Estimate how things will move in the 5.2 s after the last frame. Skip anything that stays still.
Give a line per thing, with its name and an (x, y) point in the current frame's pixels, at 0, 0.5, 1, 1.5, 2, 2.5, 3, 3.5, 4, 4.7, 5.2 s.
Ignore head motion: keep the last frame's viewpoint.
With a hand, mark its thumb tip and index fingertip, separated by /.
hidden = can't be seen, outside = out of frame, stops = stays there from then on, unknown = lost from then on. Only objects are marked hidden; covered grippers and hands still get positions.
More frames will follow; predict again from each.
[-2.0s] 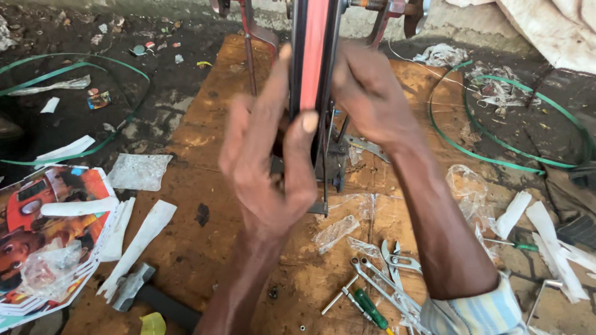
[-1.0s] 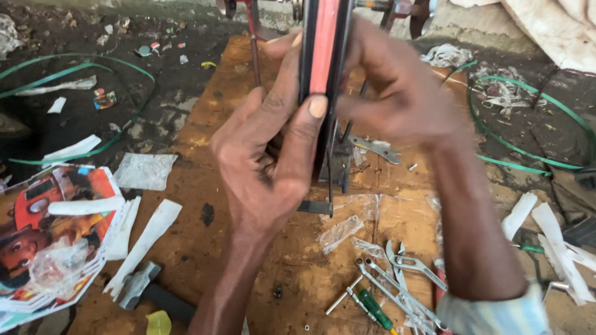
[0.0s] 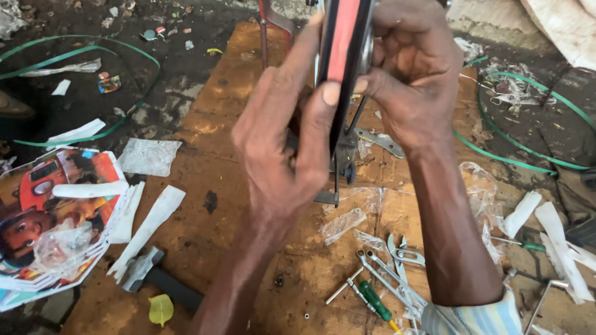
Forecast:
black bicycle wheel with red rim tape: (341, 45) (342, 45) (349, 43) (342, 35) (338, 30) (337, 56) (354, 19) (351, 18) (353, 19) (355, 40) (354, 17)
round silver spoke wrench: (367, 51) hidden hidden hidden hidden (378, 55) (373, 32) hidden hidden hidden hidden
left hand: (320, 87)/(309, 38) (321, 69)/(315, 17) (326, 48)/(325, 20) (316, 51)/(316, 16) (319, 60)/(306, 11) (309, 39)/outside (332, 48)/outside (331, 46)/outside (335, 56)/(320, 2) (331, 53)/(326, 26) (331, 47)/outside
right hand: (357, 86)/(382, 21) (353, 65)/(325, 67) (334, 47)/(355, 47) (328, 34)/(355, 50) (340, 90)/(365, 85) (364, 80)/(387, 63) (354, 37)/(332, 29) (327, 41)/(367, 59) (338, 78)/(356, 88) (344, 47)/(341, 26) (342, 48)/(374, 59)

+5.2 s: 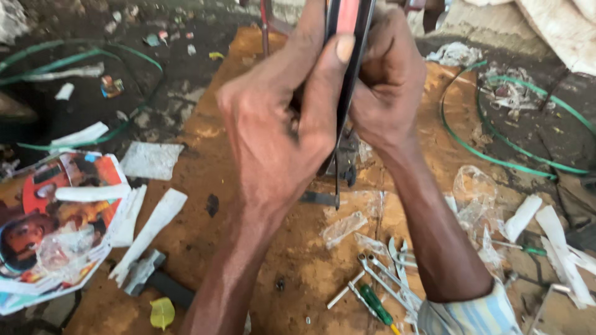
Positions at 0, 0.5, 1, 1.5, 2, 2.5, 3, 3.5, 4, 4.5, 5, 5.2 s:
black bicycle wheel with red rim tape: (347, 26) (347, 31) (333, 33) (339, 40) (342, 44) (337, 33) (340, 49) (345, 52) (340, 47) (337, 45) (337, 49) (337, 54)
round silver spoke wrench: hidden hidden hidden hidden hidden (367, 50) hidden hidden hidden (359, 76) hidden hidden
left hand: (324, 55)/(316, 9) (320, 48)/outside (318, 61)/outside (327, 69)/(308, 24) (326, 68)/(315, 27) (327, 55)/outside (318, 89)/(304, 31) (324, 79)/(312, 29) (322, 77)/(312, 26) (313, 55)/outside (325, 77)/(322, 32) (319, 81)/(309, 17)
right hand: (337, 56)/(368, 66) (345, 80)/(357, 35) (338, 53)/(330, 15) (324, 57)/(352, 47) (348, 86)/(367, 78) (355, 77)/(369, 72) (354, 39)/(332, 49) (322, 36)/(366, 39) (335, 71)/(366, 69) (348, 100)/(367, 58) (356, 13)/(341, 24) (347, 43)/(354, 18)

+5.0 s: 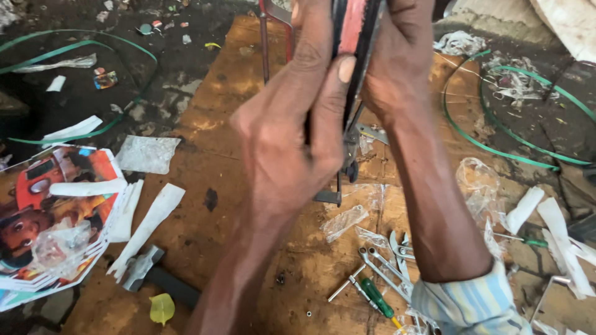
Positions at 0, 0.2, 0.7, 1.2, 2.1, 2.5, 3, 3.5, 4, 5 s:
black bicycle wheel with red rim tape: (350, 37) (351, 43) (343, 39) (355, 36) (369, 25) (369, 53) (355, 85) (350, 86) (348, 90) (356, 94)
round silver spoke wrench: hidden hidden hidden hidden (404, 19) (391, 141) (369, 199) (366, 200) stops
left hand: (336, 68)/(335, 18) (330, 73)/(322, 0) (323, 76)/(315, 29) (339, 78)/(333, 33) (341, 85)/(338, 10) (301, 144)/(313, 138) (313, 161)/(301, 128) (337, 158)/(318, 142) (335, 156)/(318, 145) (323, 127)/(310, 112)
right hand: outside/(350, 10) (359, 30)/(368, 2) (386, 22)/(359, 18) (335, 30)/outside (388, 35)/(396, 30) (384, 147)/(381, 153) (350, 211)/(360, 210) (350, 208)/(356, 207) (349, 208)/(354, 212) (348, 209)/(353, 211)

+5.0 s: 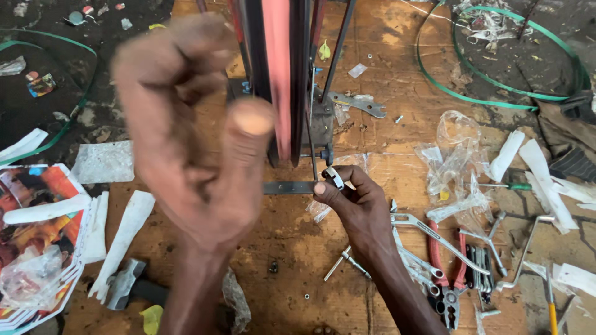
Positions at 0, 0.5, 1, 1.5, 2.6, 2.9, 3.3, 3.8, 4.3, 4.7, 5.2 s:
black bicycle wheel with red rim tape: (278, 65) (272, 66) (265, 50) (244, 44) (239, 36) (249, 36) (260, 28) (271, 29) (272, 14) (258, 14) (267, 22)
round silver spoke wrench: (333, 177) (333, 179) (357, 185) (341, 168) (342, 161) (336, 137) (327, 111) hidden hidden hidden outside
left hand: (239, 117)/(229, 96) (276, 157)/(267, 151) (274, 152)/(276, 143) (249, 151)/(265, 132) (264, 169)/(267, 160) (280, 168)/(281, 152) (277, 170)/(276, 159) (270, 151)/(255, 133) (274, 152)/(270, 151) (266, 151)/(264, 130) (260, 137)/(253, 108)
right hand: (317, 188)/(325, 189) (316, 190)/(324, 191) (355, 175)/(348, 178) (344, 171)/(331, 176) (349, 167)/(334, 175) (331, 160)/(336, 142) (317, 135)/(335, 94) outside (252, 11)/outside outside/(301, 11) (289, 23)/outside

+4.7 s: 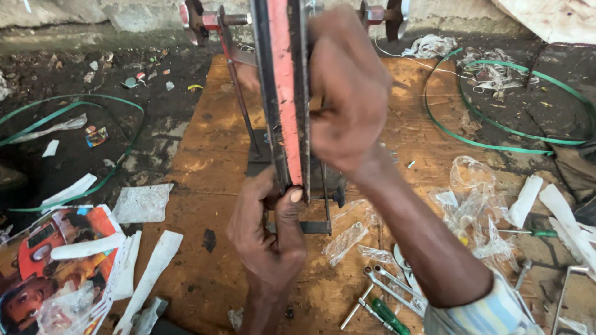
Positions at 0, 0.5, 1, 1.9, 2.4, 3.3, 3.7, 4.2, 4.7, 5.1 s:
black bicycle wheel with red rim tape: (285, 88) (291, 95) (302, 89) (289, 75) (279, 65) (294, 60) (296, 74) (292, 67) (290, 77) (293, 97)
round silver spoke wrench: hidden (323, 73) hidden hidden hidden hidden hidden hidden (357, 81) (340, 218)
left hand: (288, 189)/(287, 173) (284, 178)/(279, 155) (293, 178)/(278, 143) (295, 191)/(285, 177) (300, 178)/(228, 124) (290, 181)/(269, 141) (291, 178)/(266, 135) (291, 181)/(267, 162) (288, 180)/(292, 181) (273, 192)/(200, 132)
right hand: (249, 82)/(316, 90) (307, 97)/(334, 72) (302, 68)/(293, 51) (270, 106)/(318, 97) (302, 111)/(311, 98) (307, 97)/(280, 80) (298, 120)/(270, 84) (303, 133)/(337, 118) (345, 107)/(362, 97) (336, 236)/(342, 230)

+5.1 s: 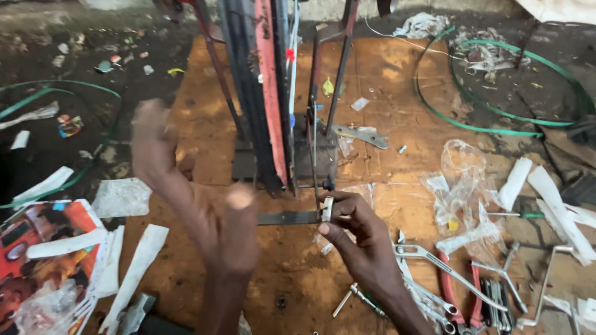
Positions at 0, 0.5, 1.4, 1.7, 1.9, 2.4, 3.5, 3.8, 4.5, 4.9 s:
black bicycle wheel with red rim tape: (267, 84) (280, 119) (286, 124) (282, 125) (285, 126) (285, 126) (286, 125) (283, 125) (269, 104) (251, 87)
round silver spoke wrench: (327, 209) (330, 213) (333, 211) (333, 210) (332, 209) (332, 209) (332, 210) (331, 210) (358, 243) (359, 183)
left hand: (250, 192)/(162, 128) (210, 165)/(238, 125) (291, 181)/(282, 167) (291, 183)/(280, 169) (290, 183)/(279, 170) (285, 183)/(278, 174) (288, 183)/(282, 187) (284, 171)/(273, 162) (283, 202)/(277, 191) (273, 216)/(274, 195)
right hand: (324, 228)/(330, 222) (324, 232)/(331, 225) (324, 229)/(332, 220) (325, 229)/(332, 218) (324, 229)/(332, 218) (324, 228)/(332, 218) (324, 228)/(332, 218) (323, 228)/(332, 218) (358, 251)/(359, 247) (356, 206)/(363, 190)

